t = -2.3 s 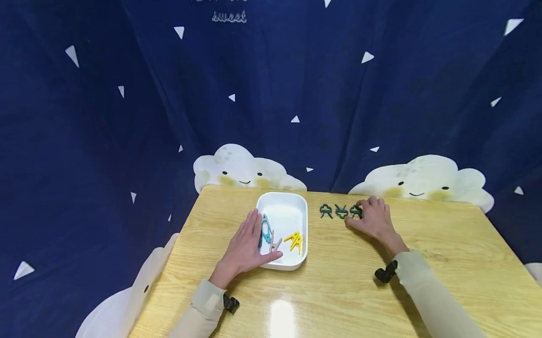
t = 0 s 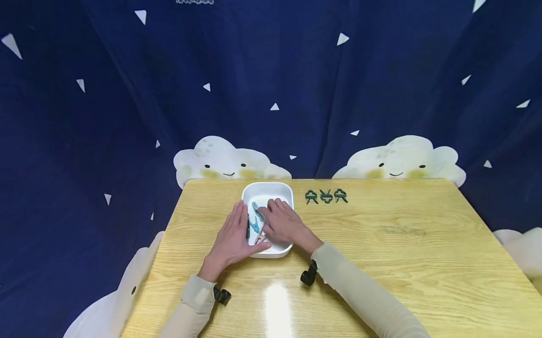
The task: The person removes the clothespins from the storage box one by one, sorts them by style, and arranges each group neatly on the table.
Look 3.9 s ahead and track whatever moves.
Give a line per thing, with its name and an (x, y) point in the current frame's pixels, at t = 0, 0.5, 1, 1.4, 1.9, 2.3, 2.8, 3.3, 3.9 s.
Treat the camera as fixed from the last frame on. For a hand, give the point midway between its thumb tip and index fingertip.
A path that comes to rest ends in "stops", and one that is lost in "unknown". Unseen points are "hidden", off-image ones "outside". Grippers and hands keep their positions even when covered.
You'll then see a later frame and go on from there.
large light blue clothespin: (257, 211) (253, 213) (261, 210) (261, 210) (262, 211) (261, 212) (262, 215) (262, 211) (273, 208)

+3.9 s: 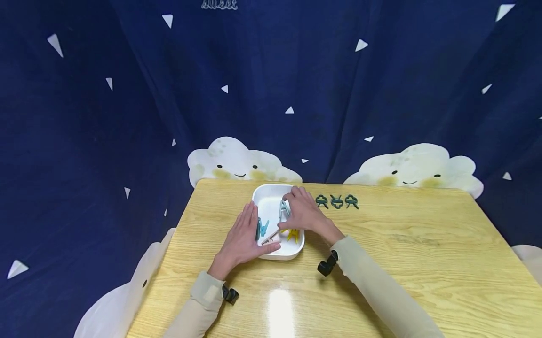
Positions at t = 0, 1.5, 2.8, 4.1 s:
large light blue clothespin: (284, 210) (320, 208) (322, 214) (323, 216)
right hand: (283, 213) (320, 210) (321, 216) (277, 235)

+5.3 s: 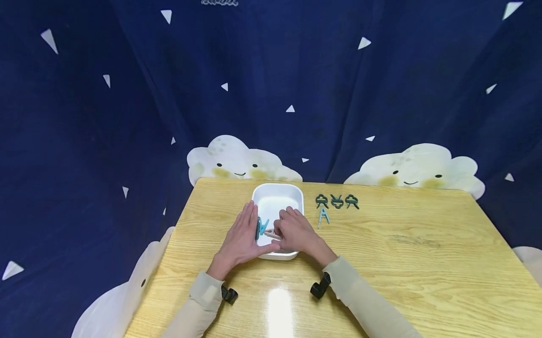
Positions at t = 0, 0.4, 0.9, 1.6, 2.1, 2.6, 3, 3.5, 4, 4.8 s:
large pink clothespin: (272, 235) (275, 232) (274, 234) (276, 231) (276, 230) (276, 231) (275, 230) (281, 228) (289, 222) (311, 215)
right hand: (280, 238) (282, 236) (282, 241) (277, 236) (280, 237) (278, 236) (276, 235) (280, 234) (290, 226) (310, 219)

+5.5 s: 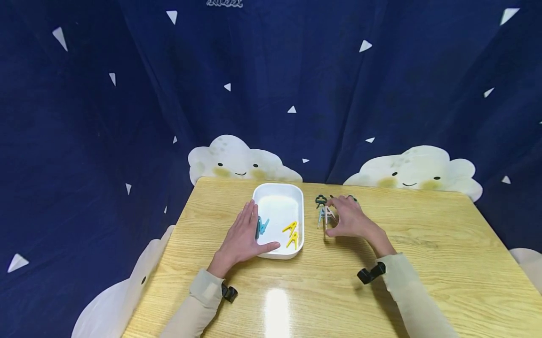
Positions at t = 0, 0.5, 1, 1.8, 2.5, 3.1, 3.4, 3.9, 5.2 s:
large pink clothespin: (328, 215) (338, 217) stops
right hand: (329, 219) (337, 220) (339, 221) (332, 216) (292, 217) (268, 224) (262, 226) (268, 229) (271, 231)

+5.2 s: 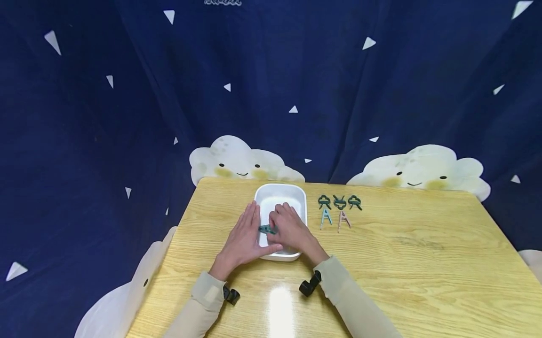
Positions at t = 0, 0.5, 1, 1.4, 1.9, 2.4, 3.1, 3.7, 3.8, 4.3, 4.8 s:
large dark teal clothespin: (267, 229) (268, 230) (270, 230) (267, 229) (271, 224) (272, 225) (276, 227) (276, 229) (276, 229) (277, 225) (292, 218)
right hand: (274, 232) (276, 232) (277, 235) (272, 235) (281, 228) (278, 229) (273, 222) (277, 234) (277, 234) (276, 231) (292, 224)

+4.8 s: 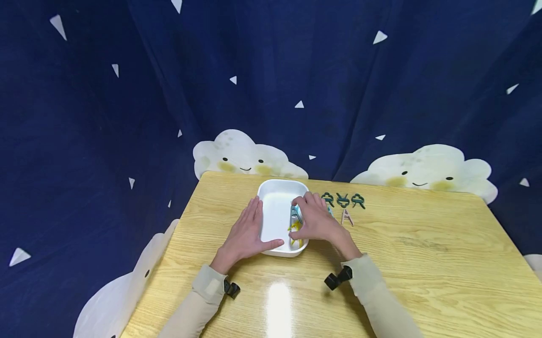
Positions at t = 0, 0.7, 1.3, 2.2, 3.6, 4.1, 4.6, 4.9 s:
large dark teal clothespin: (295, 214) (324, 213) (349, 215) (363, 216) stops
small yellow clothespin: (296, 226) (296, 226) (296, 226) (296, 226) (296, 226) (283, 225) (273, 224) (273, 224)
small yellow clothespin: (297, 241) (297, 241) (297, 241) (297, 241) (297, 241) (287, 231) (279, 228) (279, 228)
right hand: (294, 221) (324, 216) (348, 217) (361, 220) (297, 233) (290, 228) (296, 206) (298, 212)

